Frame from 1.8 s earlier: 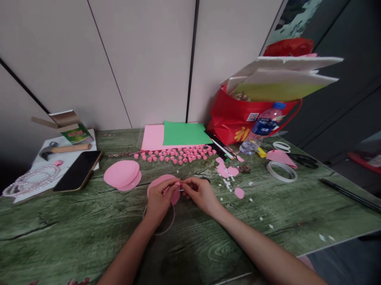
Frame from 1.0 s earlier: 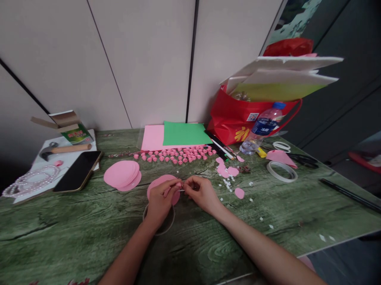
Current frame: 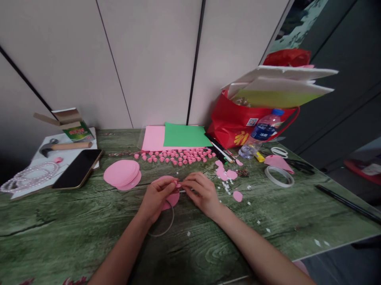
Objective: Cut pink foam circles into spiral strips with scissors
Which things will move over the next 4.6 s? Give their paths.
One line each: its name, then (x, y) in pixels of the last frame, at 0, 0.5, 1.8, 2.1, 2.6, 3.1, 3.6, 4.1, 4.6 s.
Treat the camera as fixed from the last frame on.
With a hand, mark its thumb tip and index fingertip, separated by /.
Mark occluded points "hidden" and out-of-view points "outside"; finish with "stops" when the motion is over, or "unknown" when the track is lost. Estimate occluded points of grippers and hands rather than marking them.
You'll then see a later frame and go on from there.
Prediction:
small pink foam rose: (179, 185) (180, 188) (159, 163) (155, 163) (155, 165) (155, 165) (155, 165) hidden hidden
small black-handled scissors: (190, 201) (190, 201) (190, 201) (190, 201) (190, 201) (190, 201) (190, 201) (201, 203) (191, 188)
left hand: (177, 185)/(179, 180) (182, 189)/(185, 185) (136, 179)/(140, 176) (124, 183)/(133, 180) (126, 184)/(130, 186) (124, 185)/(128, 186) (125, 185)/(127, 187) (126, 185)/(129, 185) (128, 184)/(131, 183)
right hand: (186, 188)/(180, 185) (186, 189)/(181, 187) (160, 167)/(161, 167) (155, 168)/(156, 166) (162, 163)/(162, 163) (176, 176)/(176, 175) (210, 173)/(209, 173) (195, 197)/(195, 191) (188, 179)/(189, 179)

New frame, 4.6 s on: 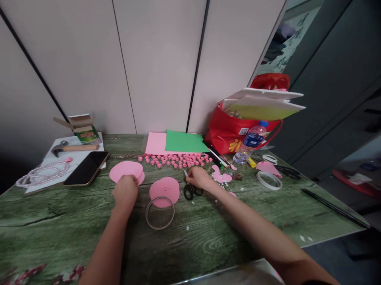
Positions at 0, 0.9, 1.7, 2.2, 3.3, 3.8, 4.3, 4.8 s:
small black-handled scissors: (190, 187) (185, 179) stops
pile of pink foam scraps: (221, 177) (221, 177) (221, 177) (221, 177) hidden (230, 191) (230, 190) (227, 188)
right hand: (188, 179)/(189, 180) (201, 219)/(198, 194) (231, 215)/(243, 199) unknown

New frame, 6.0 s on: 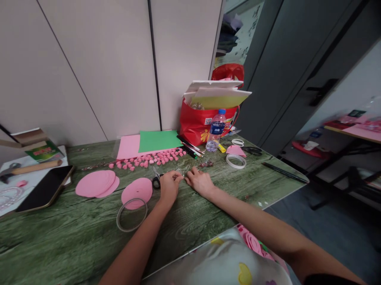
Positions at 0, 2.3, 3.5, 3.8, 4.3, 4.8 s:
pale cushion with colored hearts: (223, 260) (223, 260) (232, 274) outside outside outside
left hand: (182, 177)/(183, 178) (201, 183)/(203, 175) outside outside outside outside
right hand: (186, 177)/(190, 177) (271, 229)/(274, 239) (188, 180)/(192, 168) (217, 184)/(221, 174) (271, 206)/(268, 202) (178, 215)/(175, 193)

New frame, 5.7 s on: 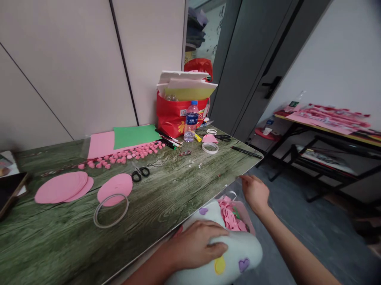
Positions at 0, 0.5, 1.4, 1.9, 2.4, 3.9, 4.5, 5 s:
pink foam spiral-cut circle: (115, 189) (115, 189) (115, 189) (115, 189) (115, 189) (102, 176) (100, 169) (95, 159)
pale cushion with colored hearts: (214, 249) (207, 252) (207, 252) (207, 252) (151, 267) (194, 233) (184, 223) hidden
left hand: (228, 250)/(236, 236) (186, 215)/(193, 205) (244, 222)/(254, 200) (157, 171)/(155, 155) (103, 185)/(106, 180) (103, 169)/(105, 168) (98, 162)/(100, 163) (91, 151)/(92, 152)
right hand: (244, 179)/(239, 176) (191, 176)/(198, 166) (208, 162)/(195, 160) (189, 170)/(170, 167) (142, 257)/(150, 268) outside outside (128, 236)/(131, 240)

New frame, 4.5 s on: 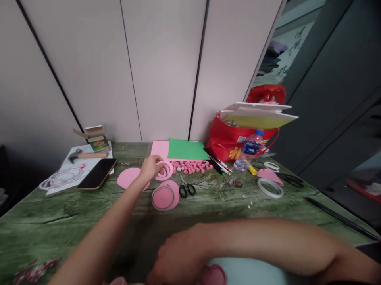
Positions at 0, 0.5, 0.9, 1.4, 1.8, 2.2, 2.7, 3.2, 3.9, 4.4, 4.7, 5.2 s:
pink foam spiral-cut circle: (164, 170) (163, 160) (160, 164) (171, 171) (166, 177) (168, 187) (168, 185) (167, 188) stops
left hand: (164, 164)/(164, 165) (163, 154)/(161, 154) (158, 157)/(157, 160) (168, 169)/(162, 165) (164, 173)/(163, 175) (168, 179)/(166, 175) (168, 177)/(167, 180) (171, 176)/(169, 179) stops
right hand: outside (178, 246)/(179, 250) (169, 174)/(174, 169) (175, 171)/(173, 172) (174, 173)/(171, 174) (170, 180)/(167, 181) (175, 177)/(168, 176) (171, 180)/(170, 177) (172, 176)/(170, 177) (172, 179)/(172, 180) (173, 178)/(172, 174) (174, 176)/(174, 173)

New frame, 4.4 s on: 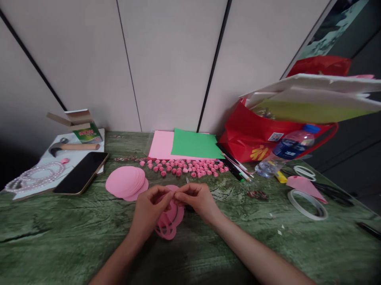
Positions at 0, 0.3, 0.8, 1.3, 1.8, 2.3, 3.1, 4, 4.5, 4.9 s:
pink foam spiral-cut circle: (167, 218) (167, 219) (167, 218) (166, 221) (163, 228) (164, 225) (167, 231) (173, 227) (180, 223) (185, 215)
left hand: (176, 193)/(173, 196) (174, 192)/(173, 195) (174, 192)/(173, 194) (174, 192)/(175, 194) (175, 196)/(178, 199) (174, 196)/(180, 200) (183, 205)/(181, 218) (172, 193)/(179, 188) (172, 194)/(176, 191) (172, 192)/(176, 192)
right hand: (176, 196)/(176, 196) (177, 196)/(176, 185) (179, 193)/(178, 183) (179, 194)/(181, 182) (175, 198)/(178, 182) (173, 200)/(170, 186) (171, 226)/(167, 189) (177, 194)/(168, 188) (185, 180)/(183, 181) (182, 179)/(183, 176)

